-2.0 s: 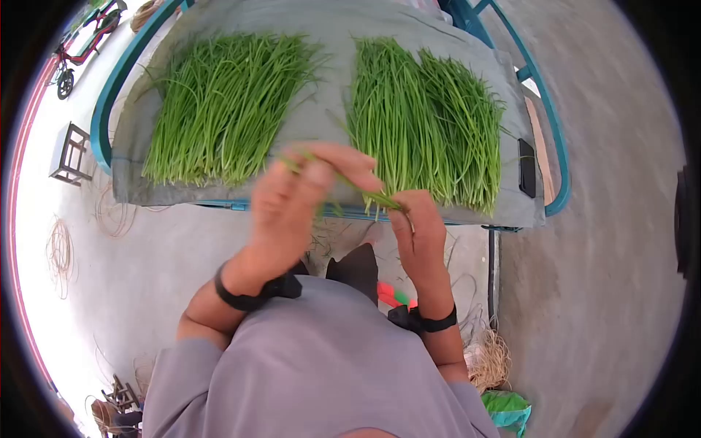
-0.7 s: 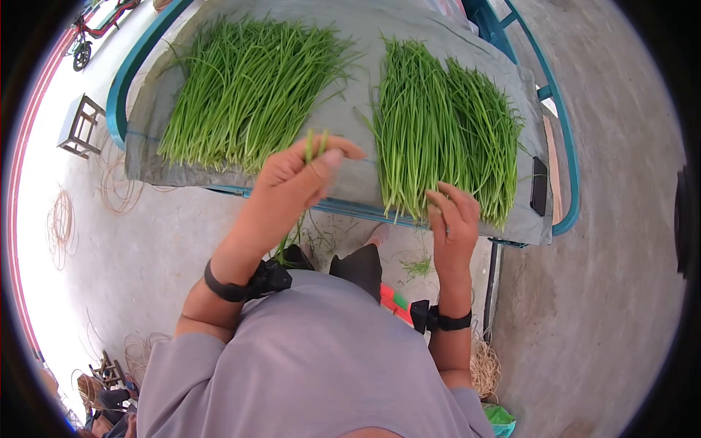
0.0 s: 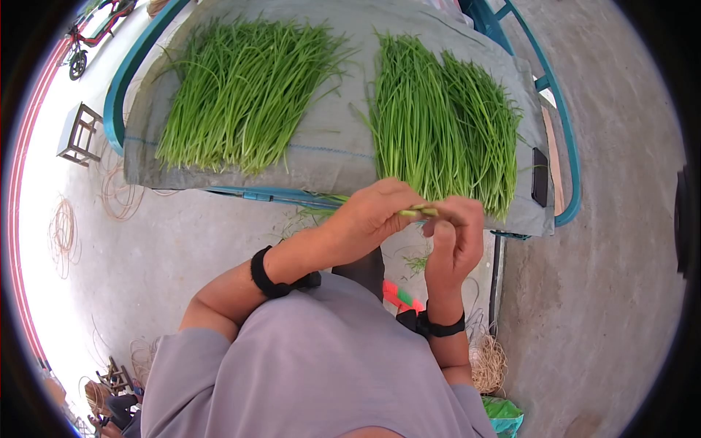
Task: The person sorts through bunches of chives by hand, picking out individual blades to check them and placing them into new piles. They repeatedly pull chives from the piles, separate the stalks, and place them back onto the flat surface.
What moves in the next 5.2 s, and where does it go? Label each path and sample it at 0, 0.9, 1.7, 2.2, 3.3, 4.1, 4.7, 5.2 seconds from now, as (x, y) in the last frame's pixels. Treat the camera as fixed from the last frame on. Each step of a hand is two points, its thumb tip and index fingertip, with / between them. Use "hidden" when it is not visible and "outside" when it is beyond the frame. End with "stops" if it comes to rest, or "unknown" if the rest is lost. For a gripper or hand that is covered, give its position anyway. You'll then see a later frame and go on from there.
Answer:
bunch of green chives: (361, 208) (267, 148) (325, 164) (392, 153) (358, 163) (361, 180) (364, 184) (286, 172)
left hand: (412, 218)/(425, 202) (190, 82)/(199, 72) (274, 77)/(288, 83) (298, 69)/(318, 71) (276, 99)/(278, 105) (290, 75)/(296, 79) (260, 62)/(264, 68) (216, 63)/(233, 65)
right hand: (423, 223)/(441, 200) (453, 249)/(444, 255) (351, 227)/(334, 233) (434, 188)/(415, 189) (489, 209)/(438, 216) (503, 224)/(467, 249) (492, 219)/(456, 245) (459, 256)/(458, 240)

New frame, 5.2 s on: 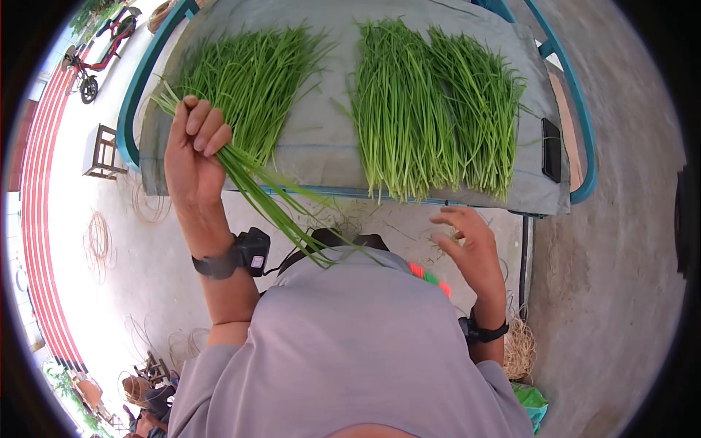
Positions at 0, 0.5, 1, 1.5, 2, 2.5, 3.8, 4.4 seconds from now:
bunch of green chives: (250, 177) (247, 183) (325, 196) (360, 213) (295, 205) (228, 175) (268, 181) (355, 203)
left hand: (180, 104)/(190, 104) (233, 138)/(251, 139) (366, 185)/(388, 161) (405, 219)/(421, 200) (349, 200)/(358, 183) (145, 139)/(151, 135) (284, 151)/(299, 154) (391, 203)/(407, 182)
right hand: (440, 239)/(437, 223) (411, 185)/(406, 174) (469, 212)/(483, 198) (439, 202)/(447, 184) (358, 199)/(359, 165) (415, 222)/(411, 235) (391, 192)/(386, 180) (447, 218)/(455, 205)

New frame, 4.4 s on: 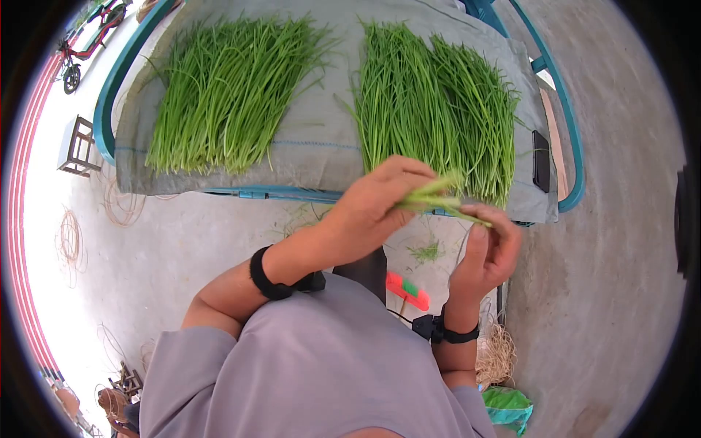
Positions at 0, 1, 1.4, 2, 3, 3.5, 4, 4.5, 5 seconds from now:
bunch of green chives: (378, 208) (226, 136) (220, 151) (197, 199) (349, 209) (338, 209) (335, 205) (313, 185) (296, 188)
single chive stalk: hidden hidden hidden hidden (390, 204) (367, 207) (368, 197) (381, 157) (430, 113)
left hand: (418, 208)/(437, 187) (147, 94)/(165, 76) (134, 119)/(147, 103) (109, 143)/(122, 128) (383, 189)/(395, 183) (368, 184)/(389, 175) (366, 180)/(386, 180) (330, 142)/(350, 143) (300, 136)/(318, 141)
right hand: (475, 225)/(484, 212) (441, 169)/(439, 166) (457, 181)/(455, 192) (446, 235)/(453, 220) (413, 195)/(411, 184) (390, 173)/(386, 168) (386, 161)/(384, 155) (432, 136)/(430, 129) (440, 150)/(439, 132)

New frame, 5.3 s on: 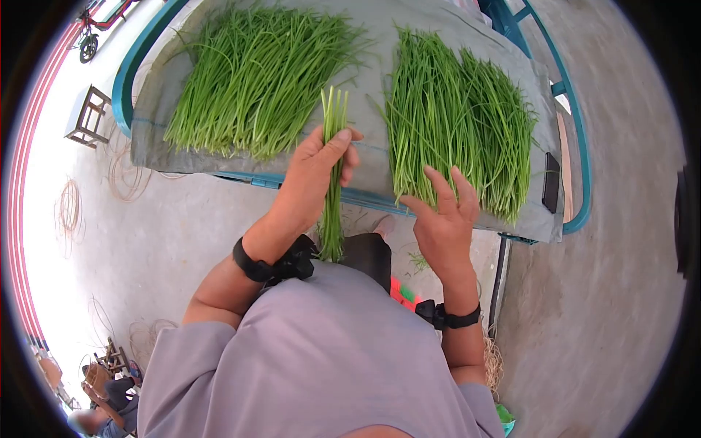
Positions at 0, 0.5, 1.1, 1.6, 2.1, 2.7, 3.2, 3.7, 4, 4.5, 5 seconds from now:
bunch of green chives: (332, 181) (346, 188) (395, 235) (344, 196) (342, 195) (393, 227) (628, 137) (533, 141) (522, 149) stops
single chive stalk: hidden (420, 194) (437, 231) (573, 211) hidden hidden hidden hidden hidden hidden hidden
left hand: (345, 133)/(359, 140) (372, 157)/(382, 163) (428, 226)/(433, 227) (348, 140)/(364, 137) (350, 147)/(365, 156) (398, 235)/(390, 239) (334, 195)/(330, 211) (361, 196)/(356, 211) (369, 179)/(365, 189) (392, 178)/(383, 188) (384, 161)/(388, 172)
right hand: (424, 214)/(413, 202) (426, 230)/(429, 217) (454, 227)/(453, 221) (614, 291)/(614, 270) (461, 168)/(468, 147) (420, 220)/(415, 210) (596, 175)/(592, 170) (523, 202)/(524, 204) (529, 209)/(536, 202) (449, 177)/(447, 159) (424, 171)/(417, 150)

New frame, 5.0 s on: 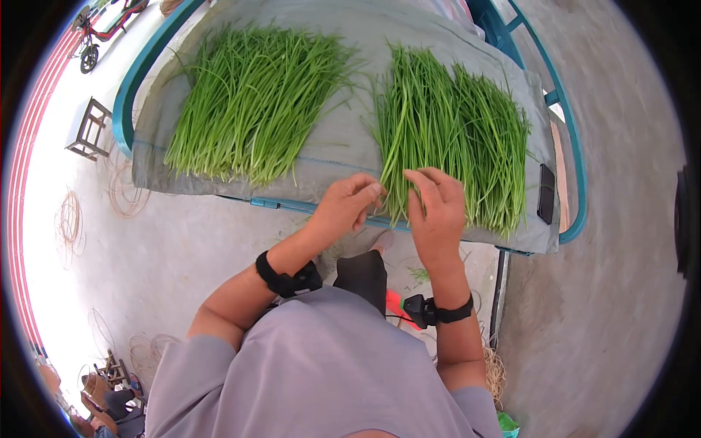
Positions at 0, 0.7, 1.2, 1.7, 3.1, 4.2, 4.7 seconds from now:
thin bunch of chive stalks: (400, 148) (398, 173) (356, 168) (356, 144) (368, 138) (367, 157) (362, 187)
left hand: (378, 186)/(382, 196) (332, 194)/(347, 195) (291, 142)/(323, 145) (252, 115)/(282, 113) (235, 97)/(257, 100) (257, 106)/(283, 115) (305, 129)/(338, 158)
right hand: (416, 195)/(409, 175) (386, 199)/(376, 178) (415, 176)/(428, 148) (479, 197)/(484, 175) (483, 229)/(495, 220) (470, 195)/(467, 194) (415, 231)/(434, 191)

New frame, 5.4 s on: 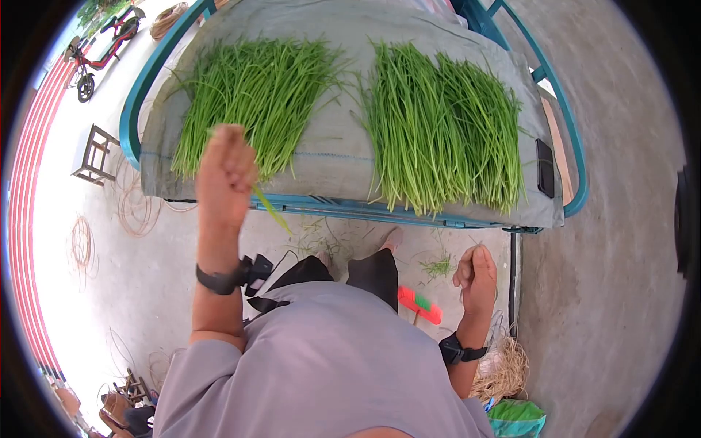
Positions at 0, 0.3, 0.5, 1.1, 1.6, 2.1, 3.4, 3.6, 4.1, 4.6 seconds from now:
thin bunch of chive stalks: (257, 192) (338, 210) (328, 215) (346, 208) (344, 240) (362, 225) (305, 253) (363, 232) (379, 229) (293, 203)
left hand: (221, 128)/(238, 134) (370, 199)/(360, 188) (375, 194)/(364, 180) (363, 192)/(357, 185) (362, 194)/(365, 180) (384, 186)/(392, 172) (340, 223)/(339, 195) (402, 227)/(415, 188) (426, 213)/(428, 204) (190, 173)/(203, 166)
right hand: (478, 249)/(465, 260) (453, 251)/(442, 259) (457, 242)/(447, 248) (450, 205)/(443, 190) (391, 206)/(380, 209) (382, 211)/(387, 207) (451, 187)/(453, 186) (443, 205)/(448, 203) (404, 223)/(397, 211) (425, 218)/(418, 235)

